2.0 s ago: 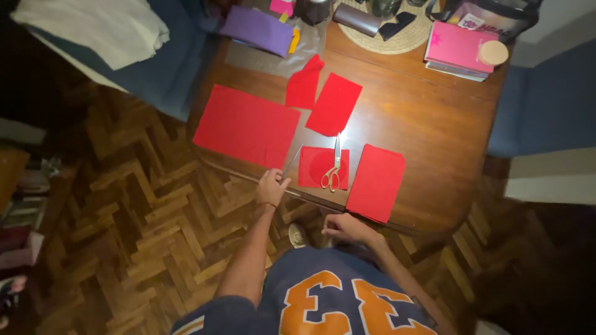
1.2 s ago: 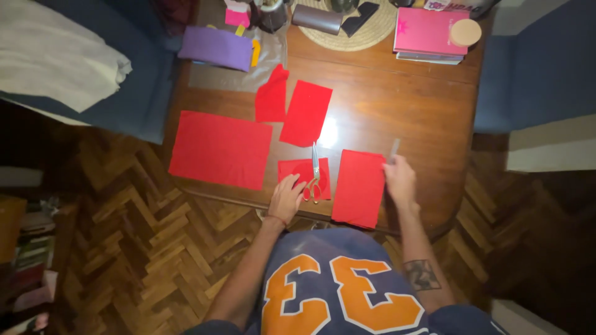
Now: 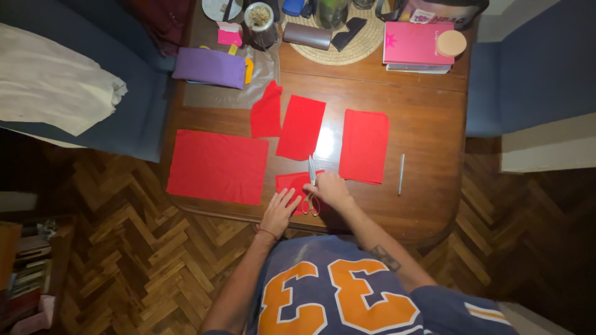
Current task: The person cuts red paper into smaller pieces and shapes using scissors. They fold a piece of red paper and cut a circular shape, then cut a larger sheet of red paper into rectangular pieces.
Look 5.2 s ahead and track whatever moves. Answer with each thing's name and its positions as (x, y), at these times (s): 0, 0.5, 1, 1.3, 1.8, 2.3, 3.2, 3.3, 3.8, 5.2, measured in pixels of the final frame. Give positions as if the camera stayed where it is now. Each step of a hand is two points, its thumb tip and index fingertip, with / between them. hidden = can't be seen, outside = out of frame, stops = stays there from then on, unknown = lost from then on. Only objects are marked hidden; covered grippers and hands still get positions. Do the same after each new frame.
gold-handled scissors: (312, 183) (319, 184) (404, 173) (406, 182) (456, 219) (457, 215) (443, 197) (440, 193) (449, 199) (368, 119)
folded red cloth with a circle: (298, 190) (299, 193) (353, 206) stops
red cloth rectangle: (301, 128) (301, 128) (301, 128) (301, 128) (324, 135) (323, 137) (323, 137) (323, 137) (326, 127) (325, 122)
small notched red cloth piece: (266, 112) (266, 112) (266, 112) (266, 112) (266, 112) (272, 109) (288, 122) (289, 121) (291, 115) (291, 116)
left hand: (291, 210)/(301, 197) (291, 210)/(300, 198) (341, 216)/(351, 209) (323, 174)/(322, 156) (337, 175)/(335, 159) (294, 149)/(287, 132) (304, 159)/(299, 145) (308, 162)/(310, 143) (318, 150)/(316, 131) (247, 189)/(246, 177)
right hand: (305, 187)/(319, 189) (311, 183)/(319, 185) (396, 173)/(389, 160) (395, 194)/(393, 177) (447, 217)/(448, 214) (449, 214)/(448, 215) (443, 201)/(433, 198) (442, 198)/(430, 195) (450, 203)/(439, 198) (381, 130)/(369, 124)

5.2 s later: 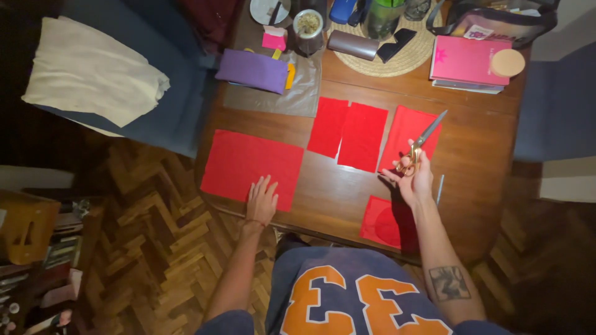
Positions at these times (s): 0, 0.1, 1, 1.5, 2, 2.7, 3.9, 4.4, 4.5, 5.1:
gold-handled scissors: (418, 144) (412, 150) (299, 209) (278, 212) (285, 210) (313, 200) (316, 146) (340, 160) (306, 182) (280, 187)
large red cloth sheet: (252, 169) (254, 170) (266, 175) (263, 176) (263, 176) (264, 174) (253, 178) (254, 161) (251, 155) (230, 162)
left hand: (277, 194)/(277, 182) (278, 197)/(279, 182) (285, 186)/(286, 177) (284, 180)/(282, 178) (282, 172)/(281, 171) (276, 153)/(274, 151) (251, 161)/(267, 160) (249, 152)/(254, 150) (247, 153)/(249, 157) (234, 172)/(227, 174)
right hand: (423, 151)/(410, 142) (414, 159)/(402, 148) (290, 226)/(292, 217) (276, 216)/(265, 231) (280, 213)/(273, 228) (301, 202)/(299, 210) (281, 163)/(300, 158) (303, 172)/(324, 170) (292, 212)/(304, 195) (280, 225)/(294, 198)

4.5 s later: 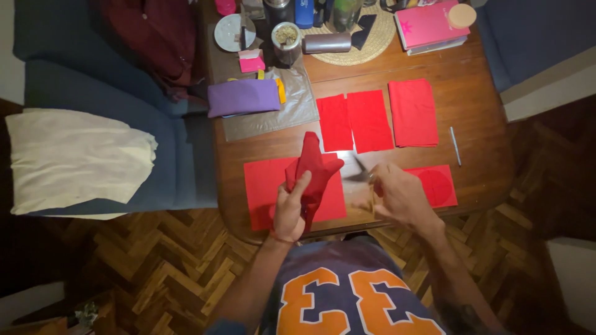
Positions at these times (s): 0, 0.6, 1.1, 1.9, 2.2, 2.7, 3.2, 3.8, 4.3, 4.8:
gold-handled scissors: (369, 177) (359, 189) (356, 189) (356, 200) (355, 196) (387, 180) (353, 215) (342, 219) (332, 212) (335, 205)
large red cloth sheet: (315, 171) (321, 180) (322, 179) (327, 183) (325, 181) (317, 173) (305, 166) (300, 162) (302, 163) (303, 168)
left hand: (313, 170)/(313, 174) (332, 188)/(324, 192) (329, 186)/(320, 194) (345, 186)/(333, 196) (341, 184)/(328, 193) (324, 182)/(318, 181) (297, 164)/(300, 159) (287, 166)/(292, 155) (303, 168)/(298, 154) (289, 154)/(292, 134)
right hand: (367, 211)/(374, 189) (375, 224)/(381, 192) (370, 224)/(377, 197) (351, 229)/(366, 210) (351, 224)/(363, 210) (375, 183)/(379, 196) (365, 230)/(349, 244) (356, 238)/(345, 250) (333, 243)/(322, 236) (324, 229)/(333, 233)

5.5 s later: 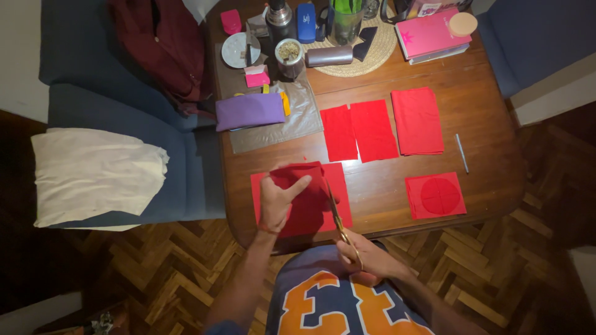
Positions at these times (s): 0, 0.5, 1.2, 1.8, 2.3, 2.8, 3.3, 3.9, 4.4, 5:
gold-handled scissors: (338, 221) (348, 220) (350, 223) (349, 230) (350, 232) (351, 230) (353, 230) (353, 226) (353, 223) (352, 220)
large red cloth sheet: (304, 192) (325, 180) (322, 181) (324, 179) (323, 186) stops
left hand: (309, 177)/(299, 164) (317, 166)/(312, 161) (335, 189)/(315, 155) (336, 191)/(320, 144) (335, 203)/(323, 149) (337, 208)/(325, 149) (340, 210)/(327, 150) (339, 209)/(329, 149) stops
right hand: (336, 244)/(344, 251) (341, 234)/(346, 243) (346, 250)/(335, 246) (345, 257)/(354, 260) (348, 262)/(355, 262) (345, 262)/(357, 259) (351, 261)/(356, 260) (356, 267)/(360, 256) (353, 260)/(358, 254) (350, 251)/(339, 246)

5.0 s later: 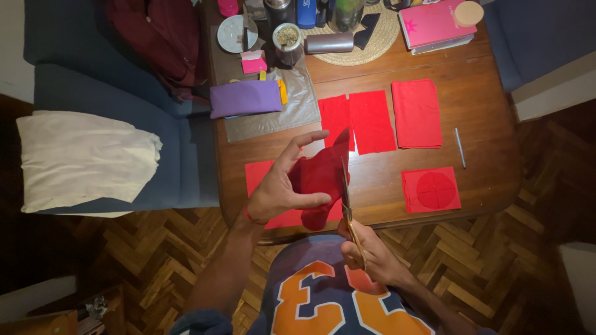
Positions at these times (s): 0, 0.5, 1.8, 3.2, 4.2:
gold-handled scissors: (347, 212) (348, 212) (354, 225) (367, 224) (364, 211)
large red cloth sheet: (322, 179) (323, 180) (314, 176) (339, 153) (342, 147)
left hand: (332, 201)/(328, 136) (333, 202)/(329, 137) (315, 154)/(319, 150) (356, 181)/(370, 110) (358, 173)/(377, 99)
right hand: (344, 244)/(333, 238) (346, 243)/(331, 237) (372, 274)/(361, 253) (379, 269)/(368, 256) (356, 256)/(366, 243)

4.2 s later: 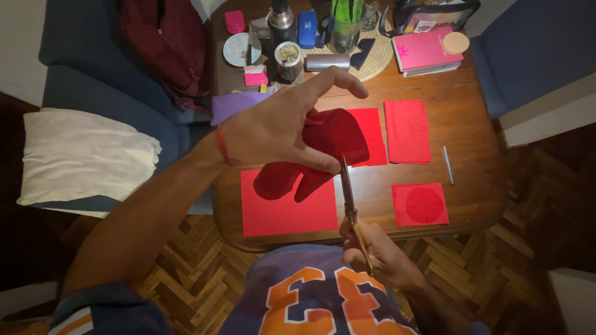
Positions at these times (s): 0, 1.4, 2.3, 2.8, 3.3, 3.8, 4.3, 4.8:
gold-handled scissors: (352, 216) (355, 216) (355, 220) (355, 222) (353, 228) (352, 238) (360, 246) (336, 230)
large red cloth sheet: (329, 144) (340, 150) (342, 157) (345, 162) (341, 173) (331, 183) (329, 200) (296, 207)
left hand: (343, 169)/(361, 102) (345, 173)/(368, 112) (340, 180)/(374, 117) (347, 188)/(380, 119) (337, 199)/(376, 139) (329, 198)/(336, 178) (328, 195)/(329, 194) (312, 186)/(314, 178)
right hand: (343, 259)/(352, 247) (350, 256)/(357, 244) (349, 267)/(358, 251) (345, 263)/(356, 254) (343, 259)/(357, 260) (349, 268)/(354, 269) (355, 263)/(357, 276) (330, 229)/(324, 240)

